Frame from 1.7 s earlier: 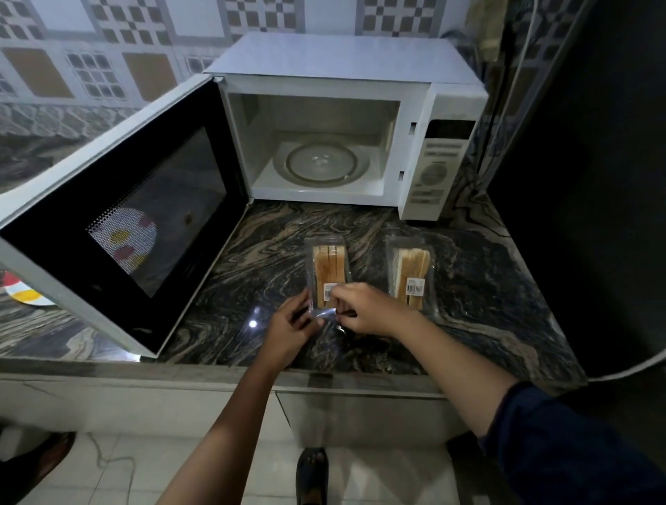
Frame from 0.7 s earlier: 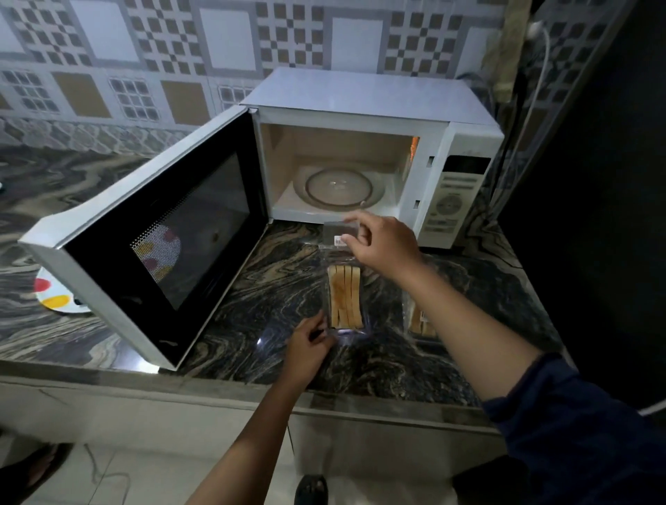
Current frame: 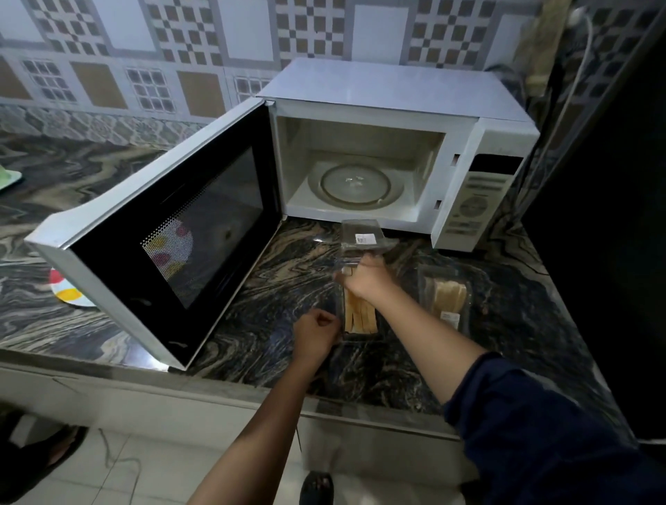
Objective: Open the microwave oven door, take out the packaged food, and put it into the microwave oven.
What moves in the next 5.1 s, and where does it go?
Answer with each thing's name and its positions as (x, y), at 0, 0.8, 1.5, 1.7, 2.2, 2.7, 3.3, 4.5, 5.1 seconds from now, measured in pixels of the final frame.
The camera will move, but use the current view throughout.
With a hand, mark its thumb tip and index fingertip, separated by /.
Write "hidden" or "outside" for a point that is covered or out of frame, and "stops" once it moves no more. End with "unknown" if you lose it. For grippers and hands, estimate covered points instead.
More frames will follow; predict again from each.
triangular sandwich: (359, 304) (372, 297) (451, 252) (416, 218) (379, 188) (374, 185) (374, 178) (379, 173) (379, 173)
left hand: (338, 323)/(341, 325) (347, 318)/(353, 322) (330, 298)/(331, 300) (323, 278)/(314, 262) (332, 244)/(324, 226) (332, 243)/(325, 224) (332, 242)/(323, 222) (324, 294)/(312, 278) (385, 380)/(381, 360)
right hand: (336, 272)/(360, 263) (360, 281)/(375, 264) (433, 238)/(453, 230) (404, 203)/(421, 197) (365, 169)/(381, 167) (358, 171)/(392, 155) (372, 183)/(379, 155) (424, 242)/(424, 228) (447, 357)/(440, 352)

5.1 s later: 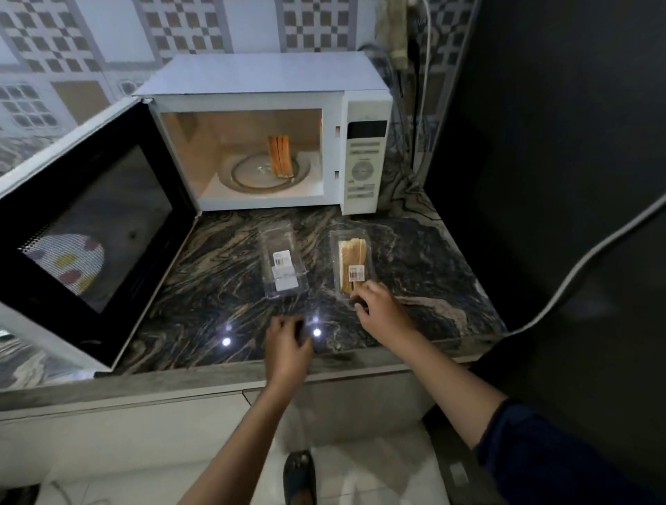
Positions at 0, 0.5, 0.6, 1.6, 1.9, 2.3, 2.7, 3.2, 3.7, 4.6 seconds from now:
triangular sandwich: (353, 264) (353, 264) (353, 264) (353, 264) (355, 273) (358, 276) (361, 271) (412, 298) (410, 243) (262, 187)
left hand: (308, 333)/(304, 318) (344, 317)/(342, 309) (344, 318)/(341, 309) (344, 306)/(346, 306) (346, 306)/(348, 303) (349, 307)/(351, 302) (350, 303)/(354, 299) (336, 302)/(337, 294) (297, 339)/(279, 307) (250, 249)/(251, 245)
right hand: (356, 300)/(351, 298) (365, 304)/(355, 311) (365, 304)/(355, 311) (369, 217)/(374, 217) (344, 247)/(372, 229) (340, 259)/(352, 255) (347, 257)/(364, 248) (401, 286)/(419, 281) (394, 229)/(416, 217) (244, 170)/(257, 168)

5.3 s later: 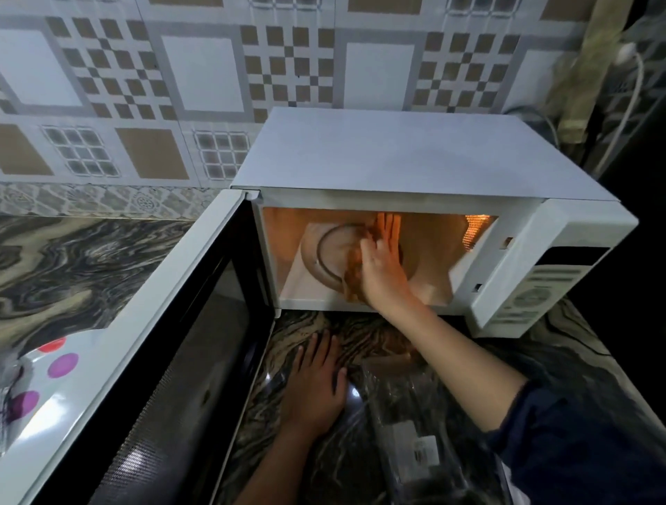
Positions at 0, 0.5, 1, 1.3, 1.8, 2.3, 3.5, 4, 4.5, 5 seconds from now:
clear plastic sandwich container: (412, 432) (412, 432) (412, 432) (412, 432) (412, 432) (412, 436) (395, 452) (407, 491) (417, 493) (417, 493)
clear plastic sandwich container: (556, 487) (556, 487) (556, 487) (556, 487) (556, 487) (556, 487) (556, 487) (556, 487) (555, 475) (534, 463)
triangular sandwich: (356, 273) (357, 255) (350, 243) (350, 239) (357, 245) stops
left hand: (344, 367)/(336, 327) (344, 366)/(336, 326) (346, 364)/(337, 328) (345, 364)/(335, 325) (347, 374)/(334, 337) (402, 467)/(400, 462) outside outside outside outside
right hand: (354, 261)/(359, 239) (356, 258)/(354, 229) (349, 249)/(352, 215) (346, 252)/(345, 217) (384, 287)/(389, 257) (446, 464)/(453, 419) outside outside outside outside

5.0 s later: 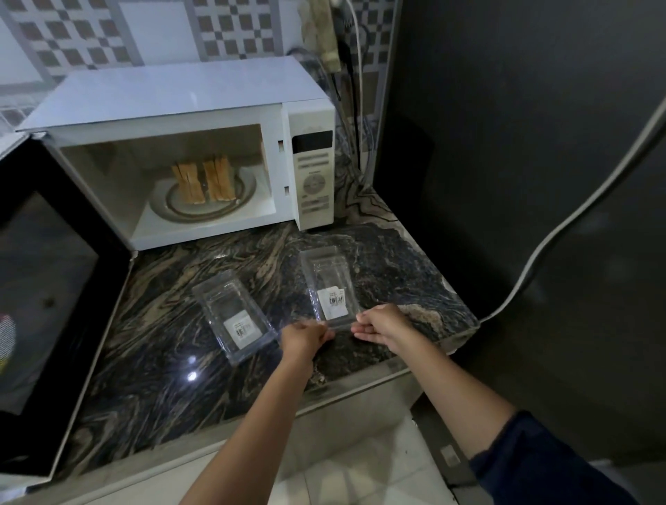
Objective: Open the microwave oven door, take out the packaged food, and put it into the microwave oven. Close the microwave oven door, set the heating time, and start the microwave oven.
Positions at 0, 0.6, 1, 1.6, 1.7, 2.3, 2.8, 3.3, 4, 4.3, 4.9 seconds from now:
white microwave door with dark window: (40, 307) (40, 307) (40, 307) (40, 307) (40, 307) (40, 307) (40, 307) (40, 307) (40, 307) (21, 313) (86, 298)
clear plastic sandwich container: (234, 318) (234, 318) (230, 308) (208, 260) (187, 228) (97, 36) (151, 69) stops
clear plastic sandwich container: (330, 287) (329, 289) (324, 288) (312, 237) (303, 205) (236, 31) (237, 57) (239, 61) stops
left hand: (324, 334)/(321, 330) (267, 306)/(241, 293) (270, 300)/(195, 302) (244, 266)/(191, 250) (231, 235)/(169, 217) (154, 54)/(63, 25) (178, 65)/(129, 60) (182, 52)/(132, 58) outside outside outside
right hand: (358, 319)/(355, 318) (336, 277)/(352, 261) (304, 304)/(349, 263) (297, 264)/(328, 227) (286, 237)/(322, 192) (213, 62)/(254, 29) (213, 68)/(254, 58) (214, 65)/(267, 50) (114, 157)/(129, 130) outside outside

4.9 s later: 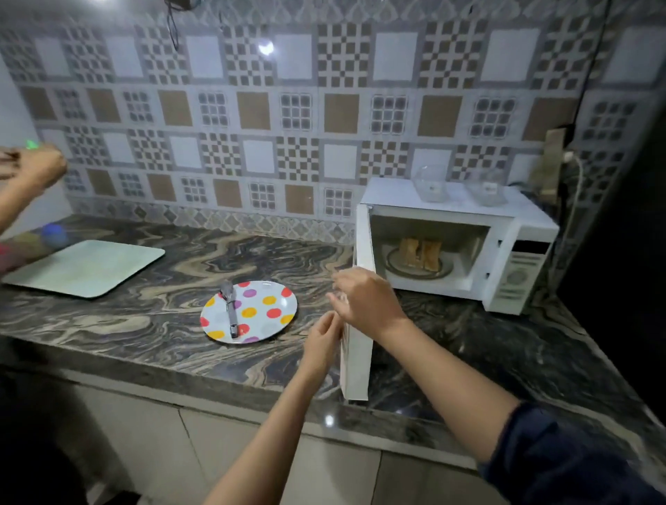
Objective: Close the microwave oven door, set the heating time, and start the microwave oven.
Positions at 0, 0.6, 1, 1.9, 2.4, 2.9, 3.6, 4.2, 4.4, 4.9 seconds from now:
white microwave door with dark window: (358, 297) (414, 273) (419, 262) (417, 256) (418, 253) (422, 251) stops
left hand: (343, 313)/(355, 321) (484, 294)/(491, 298) (501, 269)/(495, 287) (499, 277)/(491, 292) (495, 278)/(490, 284) (495, 274)/(490, 279) (494, 277)/(490, 281) (493, 277)/(488, 283) (491, 280)/(489, 284) (479, 312)/(472, 300)
right hand: (333, 297)/(339, 294) (485, 263)/(483, 240) (501, 243)/(494, 225) (507, 236)/(519, 209) (507, 233)/(519, 210) (507, 229)/(517, 215) (516, 234)/(538, 207) (508, 289)/(527, 268) (509, 289)/(526, 267) (508, 289)/(525, 273)

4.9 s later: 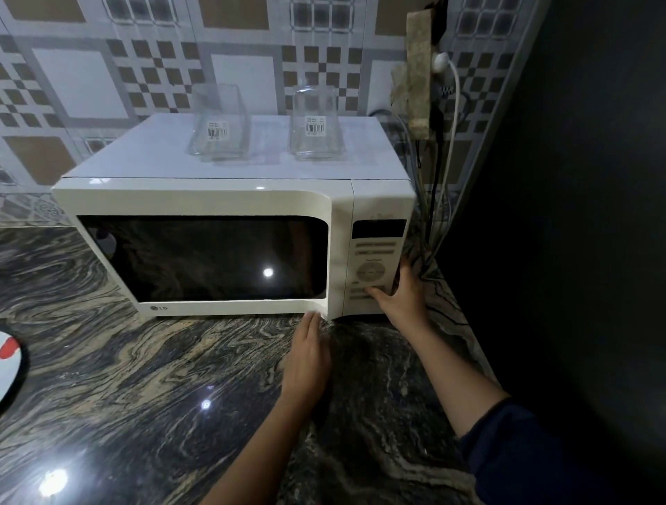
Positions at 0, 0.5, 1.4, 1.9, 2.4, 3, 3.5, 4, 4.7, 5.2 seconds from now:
left hand: (324, 331)/(319, 308) (321, 359)/(306, 325) stops
right hand: (365, 286)/(388, 256) (368, 273)/(384, 258) (373, 337)/(388, 317) (368, 342)/(383, 317) (366, 351)/(382, 323) (362, 351)/(379, 324) (370, 303)/(389, 291) (370, 297)/(386, 286) (369, 298)/(383, 293) (361, 300)/(383, 295)

